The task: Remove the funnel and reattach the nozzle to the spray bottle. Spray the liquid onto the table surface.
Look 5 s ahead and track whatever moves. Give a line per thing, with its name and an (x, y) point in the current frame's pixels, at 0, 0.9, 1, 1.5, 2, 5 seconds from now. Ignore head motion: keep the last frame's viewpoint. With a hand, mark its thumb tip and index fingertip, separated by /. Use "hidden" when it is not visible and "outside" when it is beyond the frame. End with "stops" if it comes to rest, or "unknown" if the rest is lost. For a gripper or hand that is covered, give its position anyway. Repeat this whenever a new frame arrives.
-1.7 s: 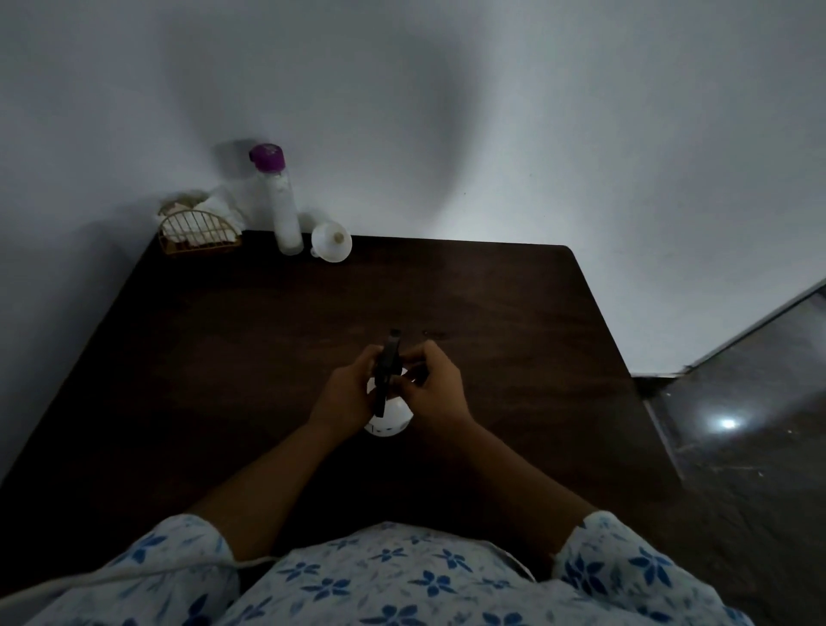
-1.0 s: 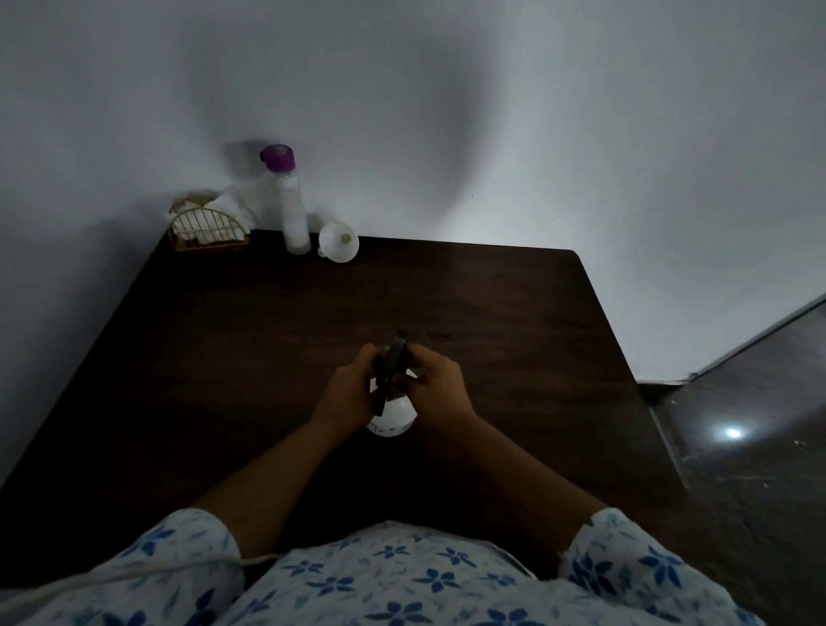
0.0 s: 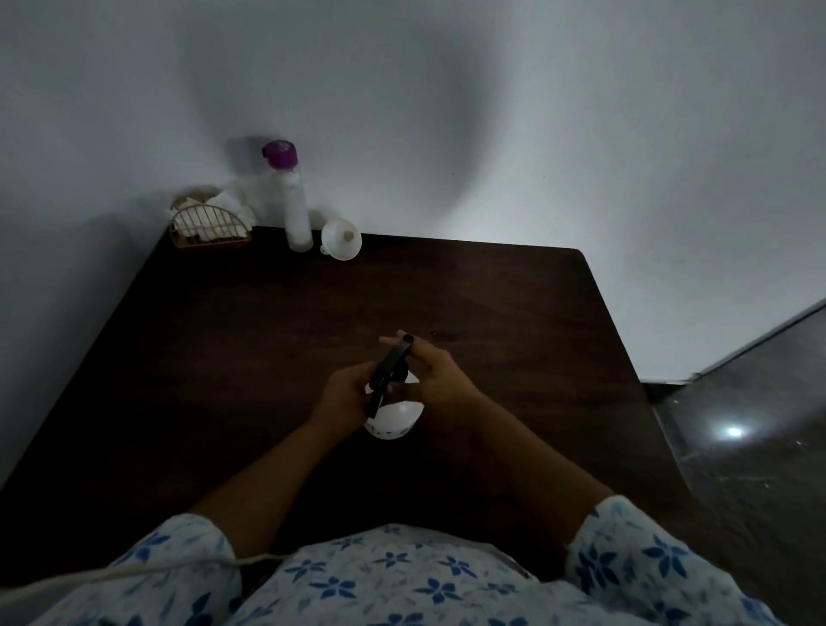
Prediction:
white spray bottle with black trigger nozzle: (392, 403) (379, 401) (384, 400) (380, 407) (375, 418) (627, 507)
left hand: (389, 392)/(397, 368) (387, 389)/(382, 372) (387, 390)/(384, 372) (404, 425)/(385, 368) (399, 461)/(388, 392) (518, 455)/(459, 432)
right hand: (381, 390)/(381, 340) (367, 366)/(369, 354) (367, 383)/(365, 356) (370, 376)/(374, 374) (350, 391)/(357, 357) (580, 479)/(575, 495)

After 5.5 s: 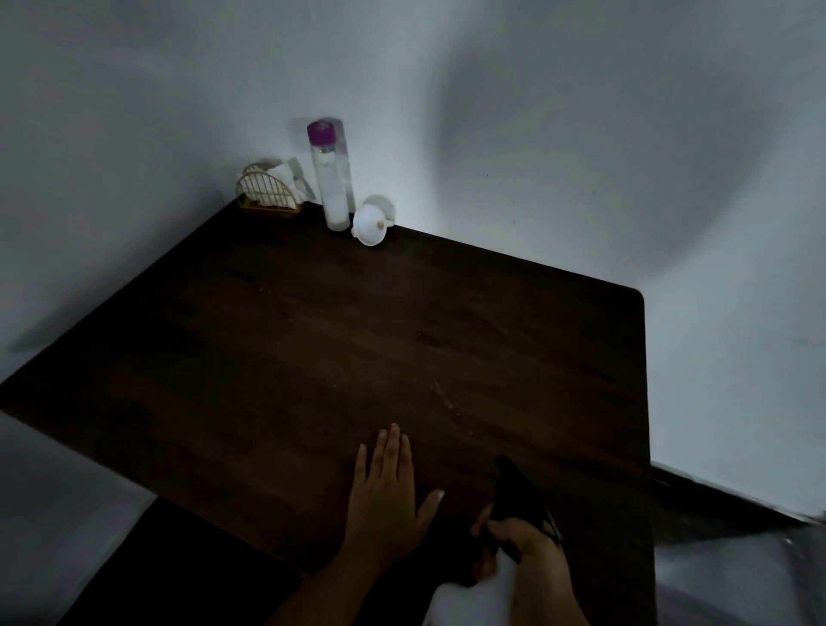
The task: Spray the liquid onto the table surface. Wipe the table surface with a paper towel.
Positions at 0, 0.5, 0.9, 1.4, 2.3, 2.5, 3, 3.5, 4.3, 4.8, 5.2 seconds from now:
white spray bottle with black trigger nozzle: (490, 581) (478, 562) (466, 474) (432, 314) (468, 239) (472, 243) (465, 250) stops
left hand: (441, 490)/(403, 428) (445, 478)/(402, 428) (413, 428)/(381, 383) (443, 340)/(426, 270) (470, 250)/(453, 221) (452, 262)/(445, 221) (351, 266)/(331, 226) (268, 264)/(245, 228) (237, 222)/(231, 194) (237, 228)/(232, 200) (239, 233)/(234, 205)
right hand: (477, 532)/(469, 550) (462, 517)/(458, 522) (437, 425)/(437, 397) (410, 268)/(416, 251) (451, 245)/(479, 222) (453, 266)/(487, 235) (364, 276)/(398, 245) (255, 245)/(272, 225) (247, 163)/(255, 150) (240, 171)/(244, 167) (245, 177)/(255, 181)

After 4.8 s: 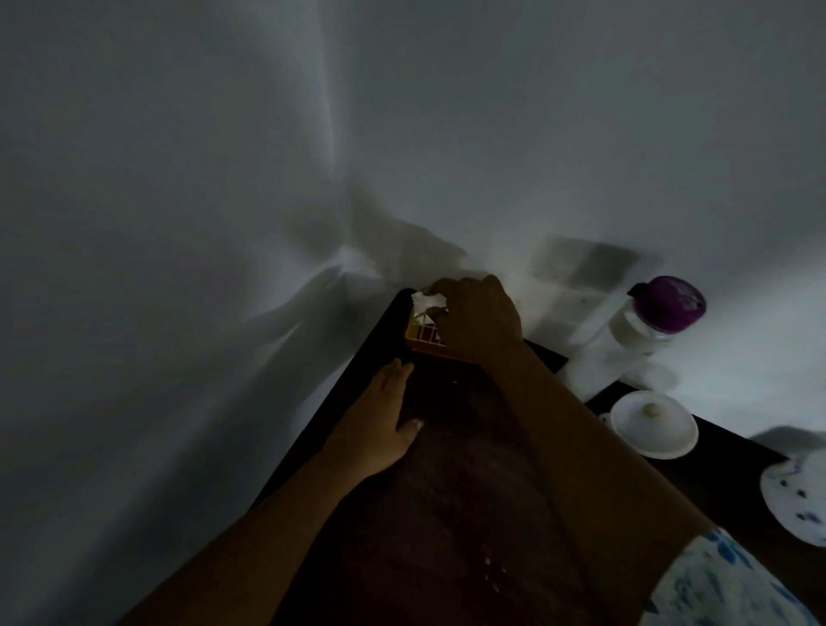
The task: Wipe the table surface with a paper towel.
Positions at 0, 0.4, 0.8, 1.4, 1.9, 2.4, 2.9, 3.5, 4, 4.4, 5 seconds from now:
white paper towel: hidden hidden hidden hidden hidden hidden hidden hidden (469, 299) (500, 264) (457, 431)
left hand: (426, 413)/(412, 350) (430, 425)/(415, 361) (430, 432)/(414, 367) (433, 435)/(417, 371) (435, 437)/(419, 373) (433, 439)/(417, 376) (436, 438)/(417, 375) (434, 441)/(416, 377) (434, 445)/(417, 378) (435, 447)/(417, 384) (437, 421)/(421, 393)
right hand: (432, 303)/(430, 286) (438, 313)/(441, 310) (435, 335)/(434, 296) (437, 330)/(458, 303) (454, 327)/(466, 305) (446, 328)/(465, 307) (471, 322)/(476, 312) (501, 305)/(498, 281) (501, 274)/(487, 263) (515, 226)/(529, 250) (464, 423)/(472, 414)

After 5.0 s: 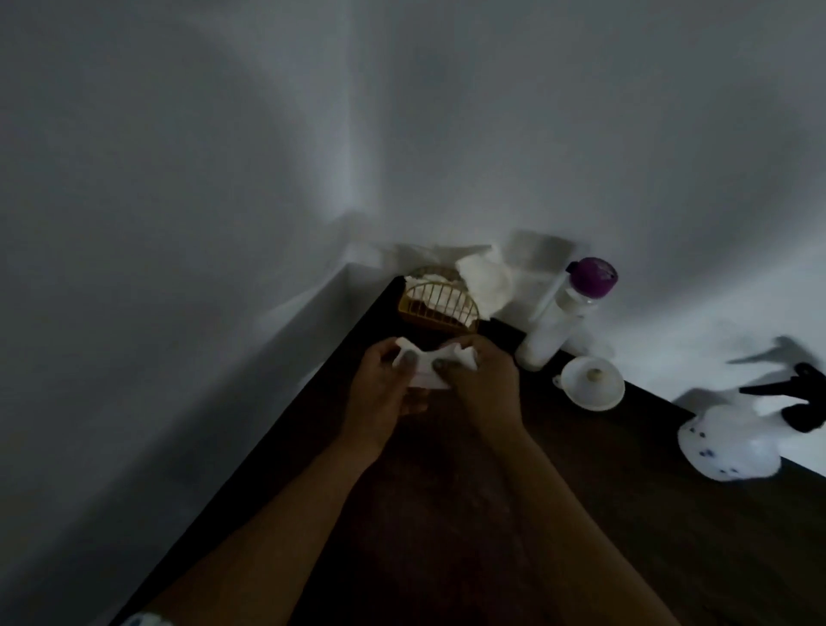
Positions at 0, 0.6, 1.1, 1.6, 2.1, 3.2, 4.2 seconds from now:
white paper towel: (432, 364) (490, 567) outside (436, 511) (387, 486) (436, 562) (509, 483)
left hand: (417, 351)/(407, 339) (391, 541)/(383, 515) (353, 624)/(346, 575) (373, 565)/(341, 523) (365, 563)/(336, 531) (366, 568)/(336, 525) (378, 619)/(349, 569)
right hand: (438, 359)/(444, 351) (495, 588)/(490, 561) outside (395, 563)/(406, 483) (365, 535)/(364, 468) outside/(402, 549) (468, 520)/(488, 458)

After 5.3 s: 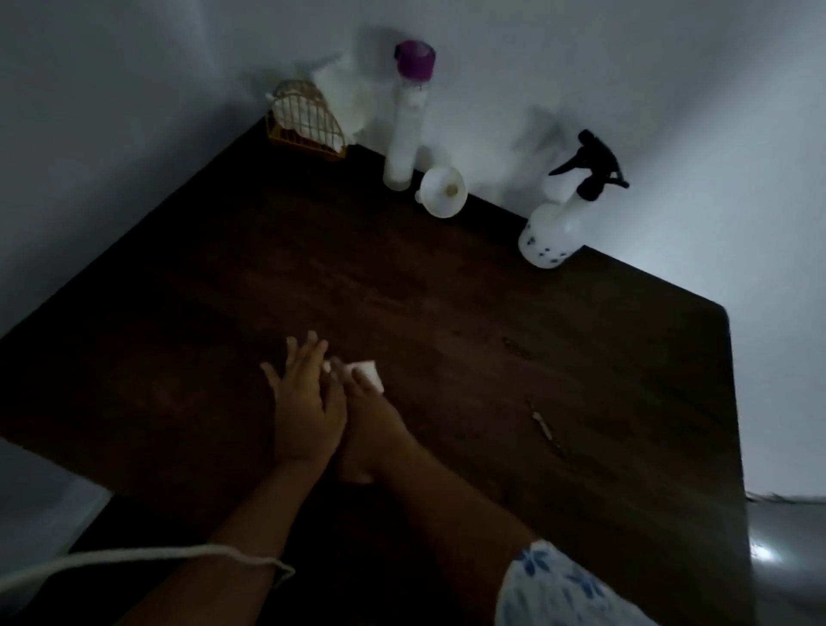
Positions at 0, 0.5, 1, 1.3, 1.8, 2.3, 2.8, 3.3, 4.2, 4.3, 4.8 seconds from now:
white paper towel: (355, 378) (459, 443) (559, 341) (486, 432) (557, 491) (639, 426) (627, 368) (509, 365) (520, 299) (552, 339) (600, 348)
left hand: (333, 370)/(323, 340) (374, 422)/(359, 384) (427, 444)/(402, 419) (429, 447)/(402, 418) (431, 444)/(404, 421) (514, 446)/(477, 420) (546, 444)/(499, 410) (544, 418)/(496, 379) (493, 398)/(439, 369) (492, 397)/(439, 370) (497, 411)/(449, 379)
right hand: (316, 438)/(312, 374) (430, 515)/(429, 433) (522, 374)/(538, 322) (464, 502)/(458, 418) (523, 582)/(524, 480) (588, 466)/(613, 401) (585, 392)/(602, 347) (495, 414)/(486, 354) (478, 318)/(500, 280) (504, 353)/(535, 315) (556, 363)/(584, 327)

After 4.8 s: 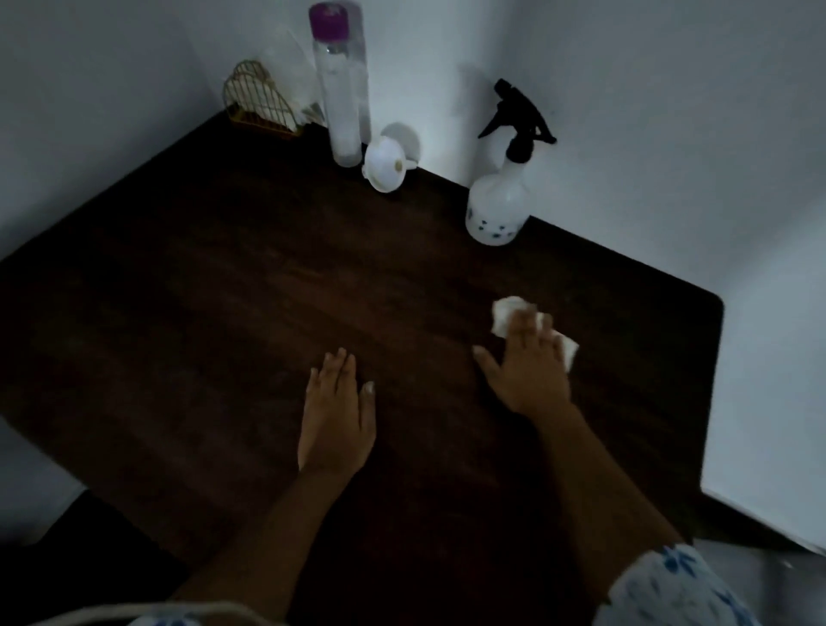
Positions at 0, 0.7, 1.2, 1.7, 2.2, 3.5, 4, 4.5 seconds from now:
white paper towel: (534, 333) (534, 410) (409, 496) (502, 452) outside (468, 437) (492, 339) (525, 317)
left hand: (372, 383)/(349, 352) (390, 447)/(386, 404) (441, 445)/(446, 402) (506, 414)/(518, 391) outside (407, 440)/(395, 410) (393, 462)/(394, 420) (354, 430)/(345, 405)
right hand: (479, 346)/(523, 311) (478, 421)/(519, 374) (420, 503)/(436, 476) (534, 470)/(553, 431) outside (436, 525)/(439, 435) (450, 388)/(469, 328) (470, 351)/(498, 301)

